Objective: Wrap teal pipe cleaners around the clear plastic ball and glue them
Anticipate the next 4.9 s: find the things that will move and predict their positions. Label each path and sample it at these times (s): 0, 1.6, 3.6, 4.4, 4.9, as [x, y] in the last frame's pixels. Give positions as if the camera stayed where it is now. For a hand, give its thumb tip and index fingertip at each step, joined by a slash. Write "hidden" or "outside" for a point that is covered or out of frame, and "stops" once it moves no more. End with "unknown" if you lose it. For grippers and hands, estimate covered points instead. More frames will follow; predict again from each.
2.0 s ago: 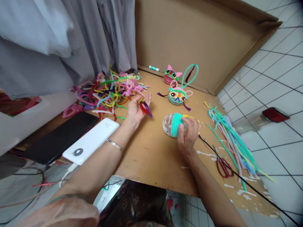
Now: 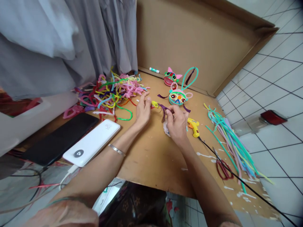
clear plastic ball wrapped in teal pipe cleaner: [167, 128] [170, 126] [174, 126] [176, 126] [177, 126]
short yellow pipe cleaner: [155, 104] [145, 109] stops
dark purple tassel: [164, 111] [158, 107] hidden hidden hidden
left hand: [153, 97]/[150, 93] [166, 106]/[166, 108] unknown
right hand: [169, 110]/[165, 113] [173, 121]/[169, 115] [183, 119]/[182, 113] [189, 117]/[188, 112] [205, 118]/[203, 114]

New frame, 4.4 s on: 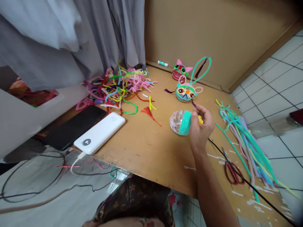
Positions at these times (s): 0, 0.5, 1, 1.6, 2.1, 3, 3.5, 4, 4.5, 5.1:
clear plastic ball wrapped in teal pipe cleaner: [181, 123] [182, 123] [182, 123] [186, 123] [185, 123] [179, 123] [177, 119] stops
right hand: [196, 113]/[196, 108] [215, 115]/[213, 111] [214, 118]/[210, 114] [205, 118]/[200, 116] [201, 118]/[196, 117] [193, 118]/[191, 115] [187, 120]/[185, 121] [186, 120]/[183, 121] stops

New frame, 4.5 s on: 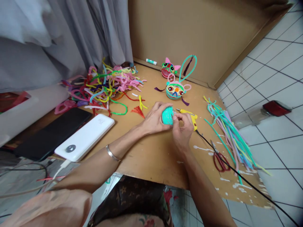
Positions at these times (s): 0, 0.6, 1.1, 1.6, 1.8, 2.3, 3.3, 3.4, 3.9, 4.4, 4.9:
yellow hot glue gun: [191, 115] [191, 115] [191, 115] [191, 115] [189, 116] [190, 116] [190, 102] stops
left hand: [170, 126]/[172, 106] [170, 125]/[172, 109] [169, 125]/[172, 109] [170, 125]/[170, 107] [169, 123]/[168, 105] [168, 120]/[166, 102] [169, 121]/[168, 103] stops
right hand: [176, 116]/[173, 118] [175, 118]/[172, 118] [174, 117]/[171, 117] [189, 112]/[187, 110] [194, 111]/[196, 114] [188, 118]/[195, 121] [188, 111]/[195, 105] [188, 111]/[195, 105] [189, 111]/[195, 106] stops

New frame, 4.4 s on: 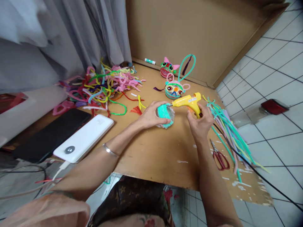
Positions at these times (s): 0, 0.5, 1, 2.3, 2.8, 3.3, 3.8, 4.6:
yellow hot glue gun: [189, 102] [190, 102] [193, 106] hidden [194, 117] stops
left hand: [169, 122]/[168, 103] [169, 122]/[168, 104] [169, 122]/[168, 104] [171, 126]/[172, 109] [170, 126]/[171, 107] [170, 126]/[170, 108] [169, 126]/[170, 110] [169, 127]/[170, 111]
right hand: [189, 111]/[194, 105] [190, 111]/[194, 105] [191, 112]/[194, 112] [176, 115]/[172, 114] [174, 116]/[170, 116] [172, 116]/[169, 116] [172, 117]/[168, 116] [172, 117]/[169, 118]

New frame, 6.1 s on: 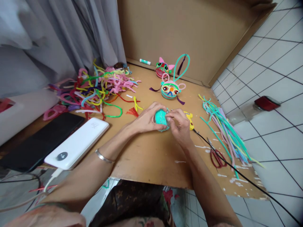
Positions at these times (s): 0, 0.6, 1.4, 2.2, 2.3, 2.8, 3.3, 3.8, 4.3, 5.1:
yellow hot glue gun: [189, 117] [189, 117] [185, 115] [187, 106] [185, 106] [184, 105] [184, 105] [185, 105] [185, 105] [188, 106]
left hand: [166, 127]/[166, 113] [166, 130]/[166, 112] [164, 124]/[161, 107] stops
right hand: [169, 118]/[165, 119] [169, 117]/[164, 118] [180, 117]/[191, 119] [185, 113]/[190, 109] [183, 114]/[189, 109] [181, 114]/[187, 109] [183, 114]/[187, 109] [184, 114]/[188, 109] [184, 114]/[188, 110] [185, 112]/[189, 114]

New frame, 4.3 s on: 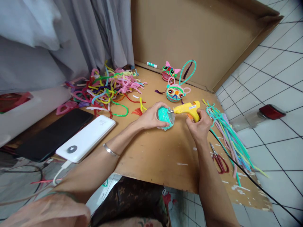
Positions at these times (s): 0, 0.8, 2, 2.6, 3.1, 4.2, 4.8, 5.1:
yellow hot glue gun: [190, 108] [193, 110] [192, 119] stops
left hand: [168, 125]/[167, 110] [168, 125]/[167, 110] [168, 127]/[170, 112] [169, 127]/[170, 112] [167, 127]/[170, 112] [162, 122]/[168, 111] [164, 115]/[164, 111] [163, 115]/[164, 110]
right hand: [188, 117]/[192, 114] [189, 115]/[192, 117] [176, 118]/[173, 118] [173, 119]/[170, 120] [172, 121]/[169, 119] [161, 127]/[166, 118] [160, 127]/[164, 120] [160, 127]/[164, 120]

